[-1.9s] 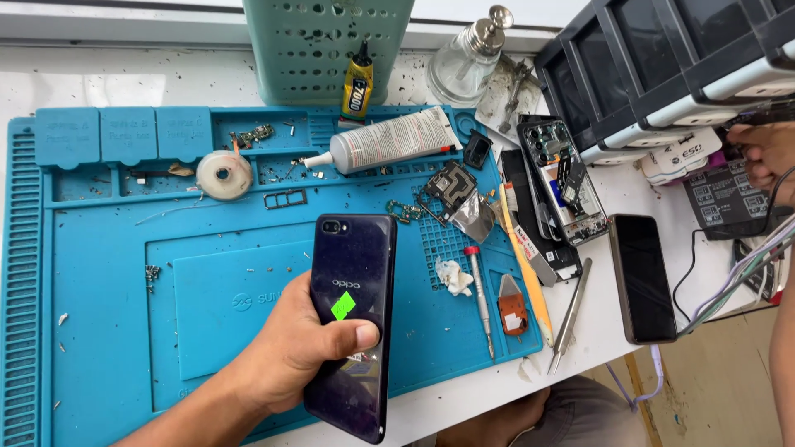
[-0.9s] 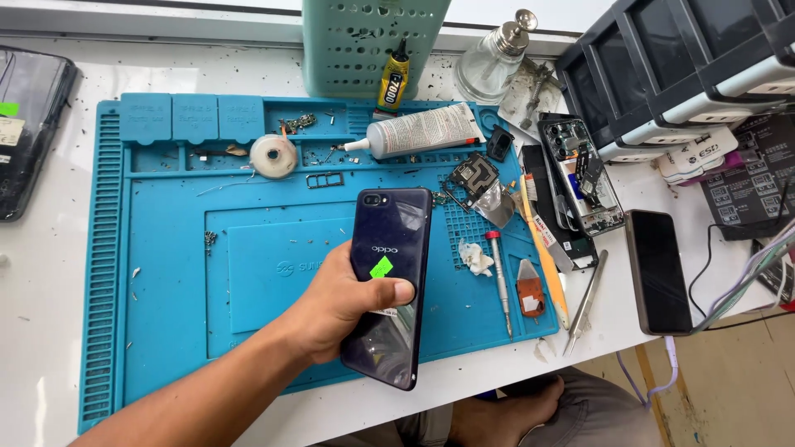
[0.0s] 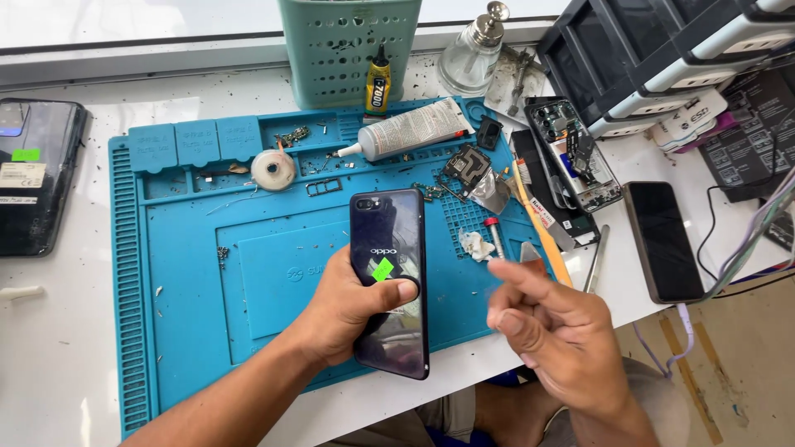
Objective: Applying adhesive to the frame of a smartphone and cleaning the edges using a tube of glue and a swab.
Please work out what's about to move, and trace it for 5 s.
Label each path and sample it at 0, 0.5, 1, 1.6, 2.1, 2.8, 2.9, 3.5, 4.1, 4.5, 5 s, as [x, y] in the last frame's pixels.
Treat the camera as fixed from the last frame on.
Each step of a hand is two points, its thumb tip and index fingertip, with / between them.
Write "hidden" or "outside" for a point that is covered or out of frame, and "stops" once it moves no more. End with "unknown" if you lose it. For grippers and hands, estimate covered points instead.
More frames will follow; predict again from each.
dark purple Oppo smartphone: [390, 283] [393, 284] [397, 283] [402, 281] [401, 282] [402, 283] [402, 283] [403, 282] [403, 285] [409, 283] [411, 282]
left hand: [413, 288]/[401, 265] [418, 290]/[403, 263] [421, 292]/[406, 264] [427, 290]/[411, 263] [426, 290]/[412, 260] [426, 290]/[413, 263] [427, 290]/[413, 262] [427, 290]/[413, 266] stops
right hand: [506, 321]/[497, 270] [483, 304]/[478, 301] [456, 304]/[446, 302] [451, 299]/[447, 291] [455, 300]/[451, 291] [481, 308]/[475, 303] [481, 310]/[474, 299] [467, 308]/[463, 304] [462, 303]/[457, 302] [458, 303]/[455, 294] [455, 302]/[454, 298]

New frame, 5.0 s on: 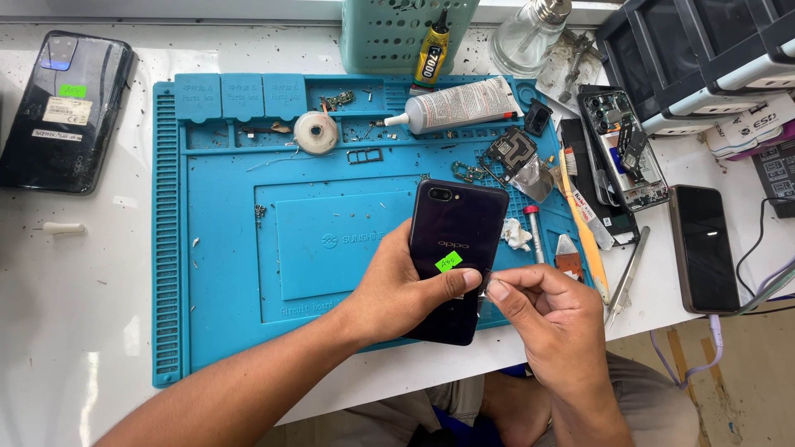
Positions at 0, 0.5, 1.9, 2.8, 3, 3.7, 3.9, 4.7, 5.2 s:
dark purple Oppo smartphone: [453, 261] [453, 262] [451, 272] [454, 272] [457, 277] [453, 278] [455, 278] [448, 279] [445, 280]
left hand: [476, 275]/[459, 243] [476, 275]/[461, 243] [471, 281]/[460, 254] [483, 304]/[471, 267] [486, 308]/[479, 271] [480, 305]/[471, 280] [482, 304]/[470, 285] [476, 285]/[461, 275] [472, 276]/[459, 268]
right hand: [494, 286]/[492, 282] [493, 286]/[492, 282] [480, 295]/[490, 279] [466, 329]/[488, 285] [474, 330]/[486, 294] [475, 324]/[490, 306] [478, 321]/[488, 305] [490, 281]/[497, 294] [476, 288]/[489, 294]

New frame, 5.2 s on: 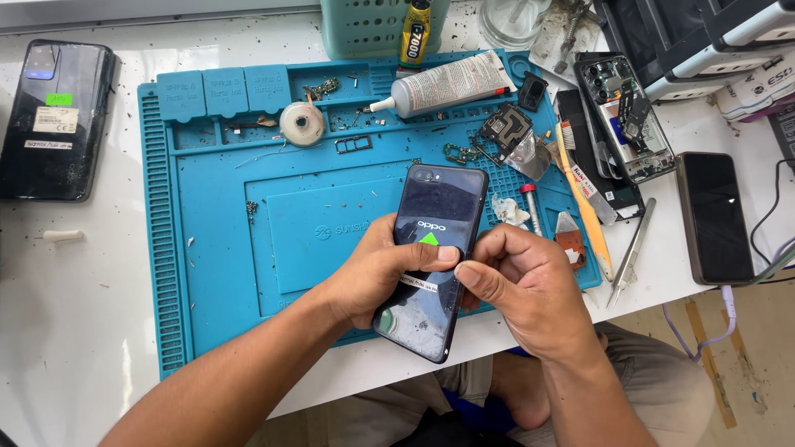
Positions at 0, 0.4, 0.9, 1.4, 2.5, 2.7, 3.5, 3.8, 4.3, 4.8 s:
dark purple Oppo smartphone: [431, 262] [430, 262] [437, 281] [459, 305] [435, 230] [418, 238] [418, 253] [422, 249] [427, 239] [445, 240]
left hand: [456, 256]/[445, 250] [451, 257]/[439, 247] [453, 274]/[457, 268] [465, 301]/[482, 296] [420, 214]/[436, 202] [432, 224]/[424, 219] [439, 251]/[421, 231] [442, 247]/[424, 228] [435, 223]/[428, 206] [436, 230]/[418, 192]
right hand: [462, 268]/[477, 273] [450, 308]/[473, 273] [454, 318]/[439, 259] [546, 250]/[494, 228] [407, 319]/[425, 285] [401, 321]/[422, 297] [398, 333]/[427, 322] [409, 332]/[428, 310] [509, 230]/[487, 197] [416, 320]/[472, 204]

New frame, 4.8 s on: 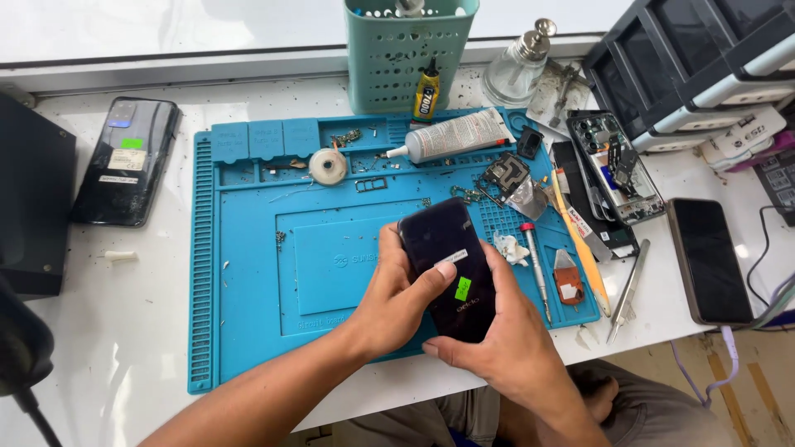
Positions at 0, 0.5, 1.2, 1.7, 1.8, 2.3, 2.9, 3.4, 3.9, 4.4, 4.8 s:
dark purple Oppo smartphone: [452, 271] [412, 310] [405, 314] [402, 315] [402, 315] [402, 315] [402, 315] [402, 315] [411, 303] [418, 301] [425, 306]
large white glue tube: [456, 135] [454, 136] [505, 152] [551, 296] [546, 302] [567, 315] [566, 321] [585, 320] [590, 332] [581, 336] [566, 336]
small white glue cap: [396, 153] [418, 168] [452, 193] [456, 235] [456, 245] [460, 293] [465, 303] [440, 268] [366, 247] [384, 258] [381, 245]
left hand: [445, 263]/[429, 230] [403, 169]/[393, 131] [456, 196]/[439, 214] [465, 297]/[461, 282] [461, 305]/[453, 294] [461, 302]/[466, 284] [463, 310]/[467, 294] [444, 274]/[438, 268] [407, 290]/[360, 257] [416, 336]/[383, 269] [433, 304]/[388, 250]
right hand: [426, 346]/[478, 241] [414, 367]/[439, 271] [394, 353]/[425, 281] [546, 297]/[510, 273] [532, 301]/[505, 282] [533, 321]/[524, 272] [538, 328]/[524, 281] [568, 330]/[549, 285] [574, 334]/[548, 294] [553, 333]/[540, 287] [554, 337]/[530, 294]

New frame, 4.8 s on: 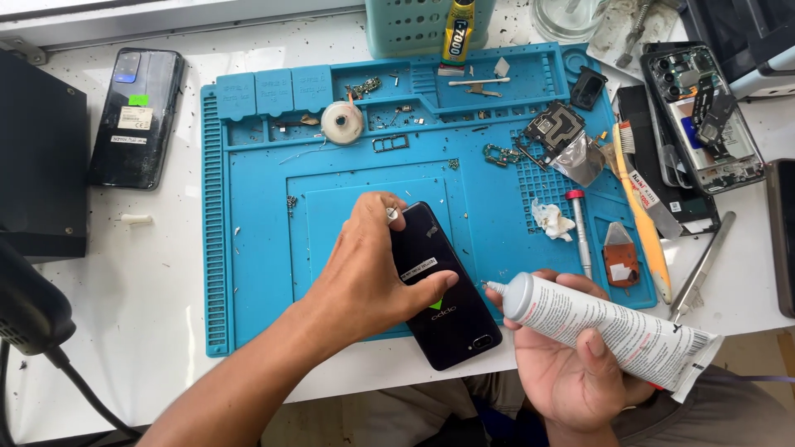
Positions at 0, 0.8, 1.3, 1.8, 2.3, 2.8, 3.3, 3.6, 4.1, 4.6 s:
dark purple Oppo smartphone: [439, 286] [418, 305] [409, 311] [409, 311] [417, 308] stops
large white glue tube: [605, 330] [609, 314] [584, 303] [584, 301] [582, 302] [585, 302] [589, 310] [587, 312] [590, 321] [594, 328]
left hand: [448, 282]/[399, 221] [432, 304]/[397, 233] [426, 298]/[392, 235] [428, 301]/[395, 236] [432, 305]/[401, 235] stops
right hand: [590, 336]/[564, 281] [570, 315]/[564, 263] [523, 297]/[539, 244] [520, 293]/[536, 243] [517, 290]/[535, 248] [519, 288]/[535, 248] [520, 296]/[537, 254] [520, 299]/[537, 257] [520, 307]/[536, 265] [523, 314]/[535, 273]

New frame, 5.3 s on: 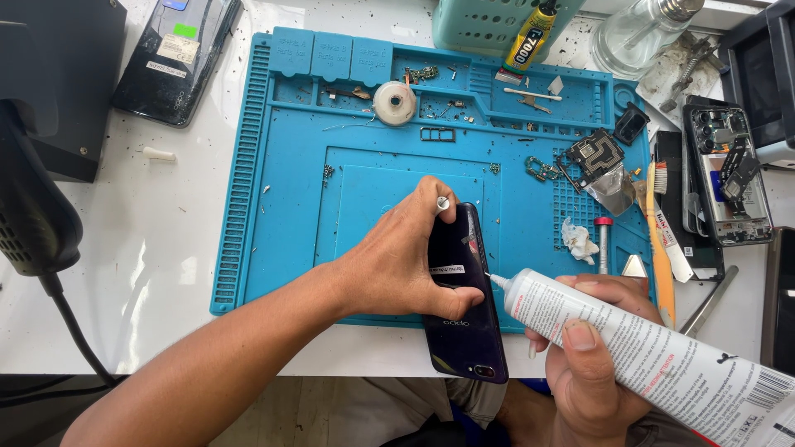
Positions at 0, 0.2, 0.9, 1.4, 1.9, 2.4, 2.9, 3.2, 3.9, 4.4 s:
large white glue tube: [647, 355] [648, 358] [652, 367] [651, 372] [653, 381] [658, 395] [663, 407] [662, 400] [658, 369] [610, 299]
small white glue cap: [442, 204] [443, 203] [440, 202] [440, 201] [439, 201] [439, 201] [439, 199] [439, 198] [436, 211] [451, 218]
left hand: [472, 301]/[446, 222] [471, 302]/[445, 221] [471, 300]/[445, 221] [472, 298]/[444, 220] [472, 298]/[443, 220] [473, 296]/[444, 219] [474, 292]/[445, 220] [477, 289]/[443, 216] [474, 274]/[438, 217] [475, 255]/[451, 228]
right hand: [575, 332]/[586, 296] [574, 334]/[585, 298] [581, 344]/[590, 308] [586, 354]/[592, 318] [589, 363]/[590, 328] [596, 376]/[594, 339] [595, 385]/[600, 351] [609, 384]/[606, 342] [627, 360]/[613, 326] [598, 307]/[583, 265]

